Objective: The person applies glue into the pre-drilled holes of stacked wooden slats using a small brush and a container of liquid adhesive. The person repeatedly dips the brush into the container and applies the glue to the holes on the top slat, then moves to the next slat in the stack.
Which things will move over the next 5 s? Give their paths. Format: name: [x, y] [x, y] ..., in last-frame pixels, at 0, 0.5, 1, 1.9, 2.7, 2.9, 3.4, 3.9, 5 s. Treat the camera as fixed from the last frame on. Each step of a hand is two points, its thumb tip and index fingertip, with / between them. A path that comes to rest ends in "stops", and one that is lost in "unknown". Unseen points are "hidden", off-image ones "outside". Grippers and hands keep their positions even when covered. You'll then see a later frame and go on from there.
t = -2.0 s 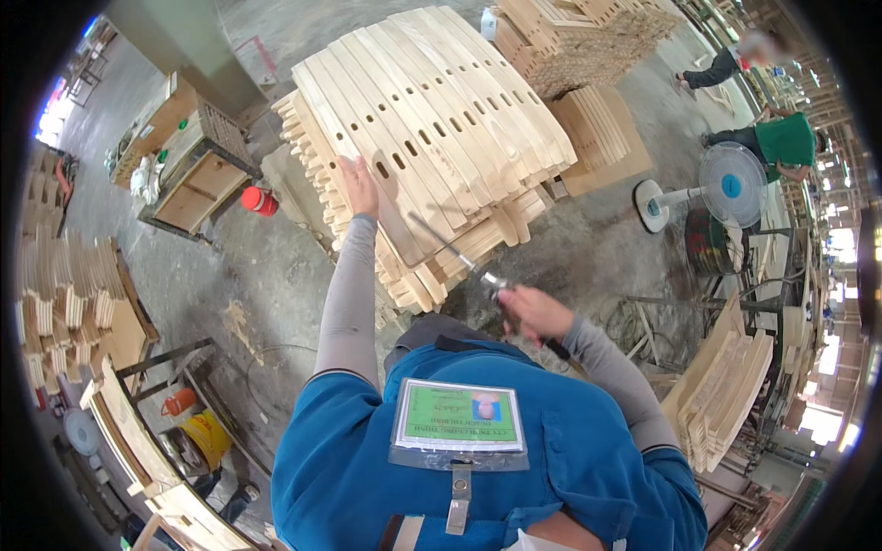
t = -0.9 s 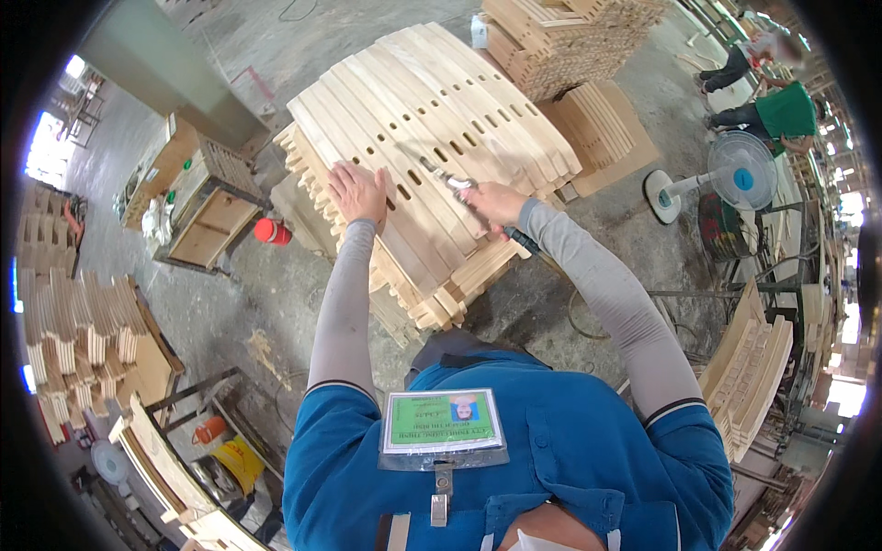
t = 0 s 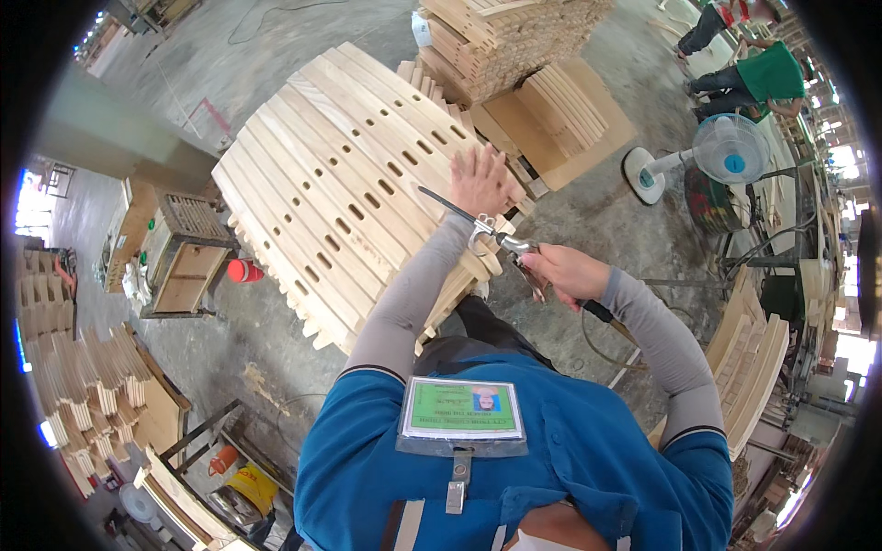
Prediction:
metal air blow gun: [513, 245] [548, 174] [483, 133] [580, 235] [494, 180] [498, 169] [494, 251] [569, 222] [425, 273]
left hand: [512, 183]/[501, 152] [510, 166]/[492, 155] [498, 162]/[485, 136] [471, 149]/[471, 130] [504, 178]/[492, 147] [500, 180]/[492, 146] [360, 272]/[316, 249] [324, 278]/[292, 279] [301, 288]/[276, 288]
right hand: [527, 254]/[539, 272] [557, 186]/[570, 210] [484, 138]/[498, 157] [589, 249]/[592, 269] [500, 184]/[537, 201] [508, 179]/[536, 193] [507, 262]/[528, 269] [575, 235]/[580, 251] [425, 278]/[428, 279]

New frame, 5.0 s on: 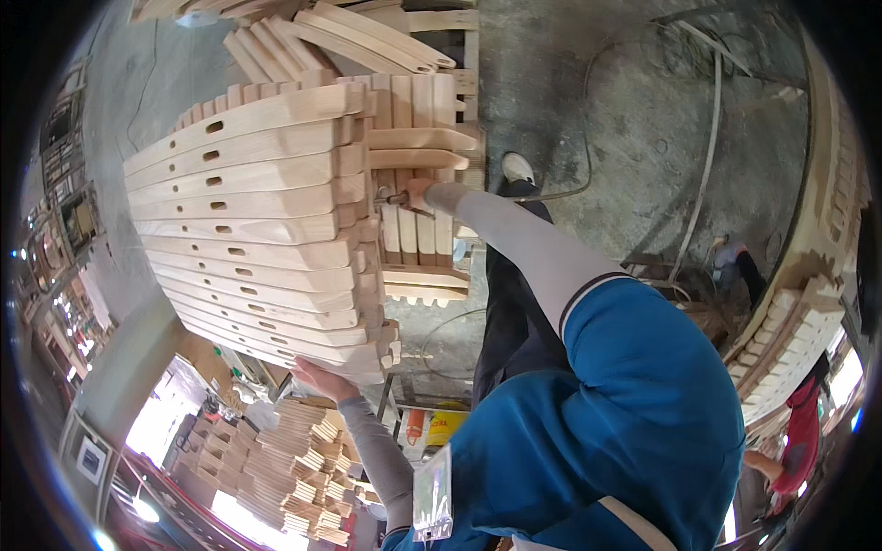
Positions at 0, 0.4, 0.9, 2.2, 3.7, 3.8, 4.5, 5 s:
metal air blow gun: [402, 198] [431, 201] stops
bundle of five curved wooden slats: [227, 309] [227, 309] [223, 312] [253, 376] [803, 377] stops
left hand: [295, 359]/[291, 360] [303, 354]/[295, 357] [307, 340]/[289, 340] [325, 410]/[316, 387] [767, 414]/[774, 395] [763, 417]/[767, 398] [692, 316]/[695, 293] [335, 317]/[330, 291]
right hand: [407, 203]/[415, 197] [409, 243]/[399, 230] [350, 288]/[356, 282] [299, 383]/[262, 335] [780, 399]/[790, 376] [782, 401]/[792, 378] [783, 354]/[793, 344] [344, 194]/[350, 178]

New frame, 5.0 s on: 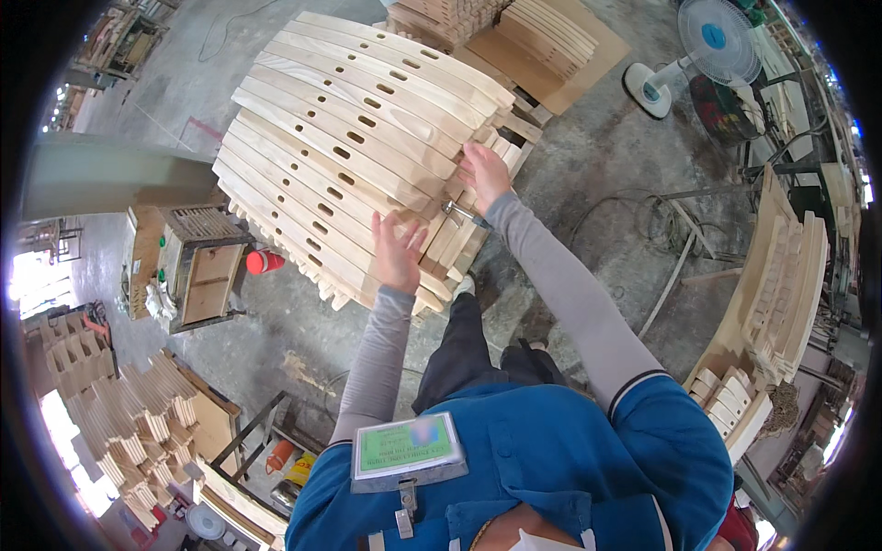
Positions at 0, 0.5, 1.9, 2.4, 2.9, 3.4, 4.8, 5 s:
bundle of four curved wooden slats: [320, 105] [292, 135] [678, 210] [723, 467] [712, 464] [720, 472] hidden hidden
left hand: [391, 220]/[381, 214] [362, 238]/[360, 233] [565, 382]/[588, 346] [663, 485]/[683, 454] [680, 470]/[681, 454] [685, 481]/[688, 467] [391, 191]/[367, 173] [370, 120]/[351, 122]
right hand: [468, 149]/[465, 149] [430, 192]/[431, 196] [633, 389]/[702, 318] [664, 498]/[690, 484] [670, 493]/[672, 490] [669, 501]/[676, 500] [487, 103]/[481, 72] [436, 56]/[434, 50]

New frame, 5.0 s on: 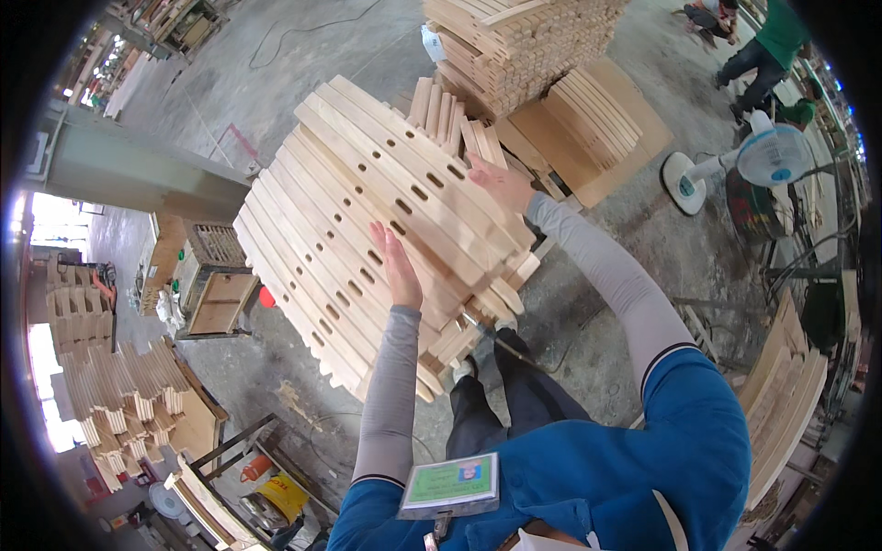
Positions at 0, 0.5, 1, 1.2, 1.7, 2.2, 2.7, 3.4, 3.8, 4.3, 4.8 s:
bundle of four curved wooden slats: [373, 152] [379, 141] [417, 259] [487, 357] outside outside outside outside stops
left hand: [387, 237]/[370, 224] [383, 200]/[359, 203] [436, 355]/[396, 307] [448, 417]/[427, 364] outside outside outside outside/[636, 543] [619, 529]/[605, 529] [667, 447]/[678, 444] [771, 346]/[771, 343]
right hand: [466, 174]/[468, 153] [435, 145]/[433, 141] [467, 353]/[485, 278] [501, 444]/[561, 356] outside outside outside outside outside [726, 511]/[737, 505] [779, 485]/[787, 479]

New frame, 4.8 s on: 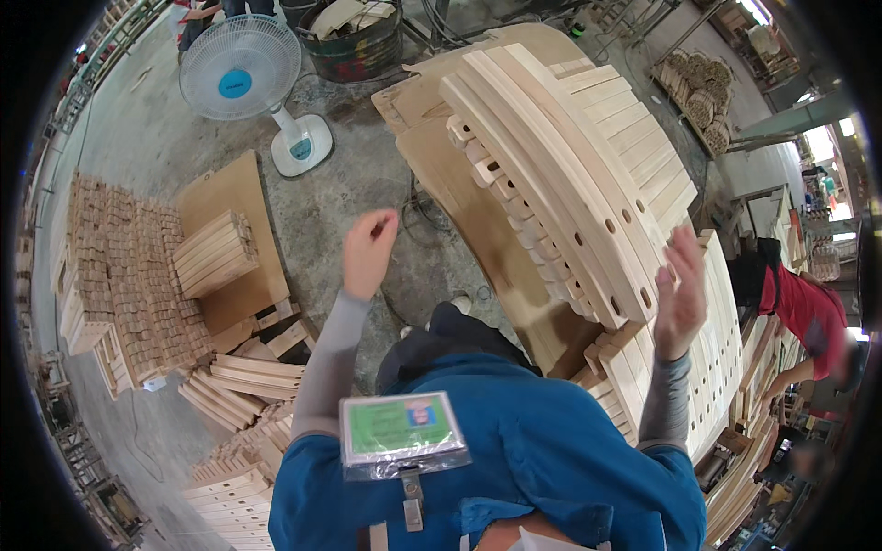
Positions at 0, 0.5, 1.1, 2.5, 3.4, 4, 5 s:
glue cup with flat green handle: hidden [493, 79] [493, 79] [671, 478] [748, 458] [767, 439] [748, 296]
thin wooden glue brush: hidden hidden [586, 26] outside [725, 508] [732, 472] [763, 330]
left hand: [395, 222]/[393, 216] [430, 121]/[430, 116] [522, 32]/[522, 46] [666, 424]/[683, 420] [740, 430]/[747, 420] [754, 424]/[762, 409] [732, 282]/[734, 272]
right hand: [664, 269]/[665, 249] [666, 149]/[662, 127] [565, 44]/[571, 30] outside [723, 512]/[726, 513] [734, 471]/[735, 473] [765, 321]/[761, 328]

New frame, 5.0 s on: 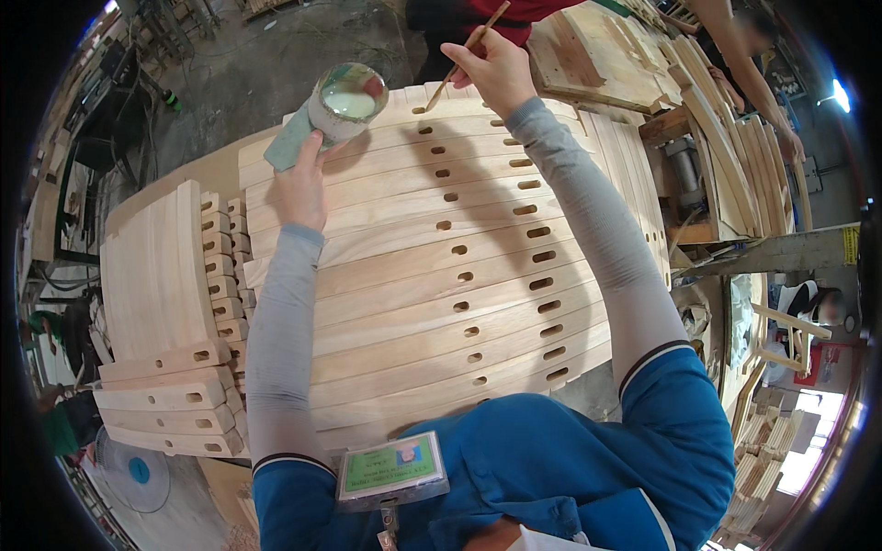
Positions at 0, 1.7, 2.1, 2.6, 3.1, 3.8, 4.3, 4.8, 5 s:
glue cup with flat green handle: [343, 105] [356, 107] [365, 110] [368, 111] [357, 107] [355, 109] [355, 107] [324, 186] [405, 253]
thin wooden glue brush: [466, 52] [465, 77] [447, 110] [463, 118] [472, 100] [488, 108] [454, 137] [556, 148] [606, 265]
left hand: [316, 133]/[311, 115] [322, 134]/[319, 122] [325, 134]/[325, 115] [327, 134]/[329, 119] [321, 132]/[323, 117] [323, 132]/[323, 117] [322, 130]/[321, 117] [282, 231]/[281, 198] [322, 311]/[317, 258]
right hand: [443, 47]/[461, 55] [439, 77]/[452, 75] [448, 106]/[452, 104] [479, 106]/[477, 113] [454, 93]/[466, 99] [470, 98]/[485, 104] [444, 135]/[455, 133] [561, 141]/[556, 138] [612, 258]/[605, 248]

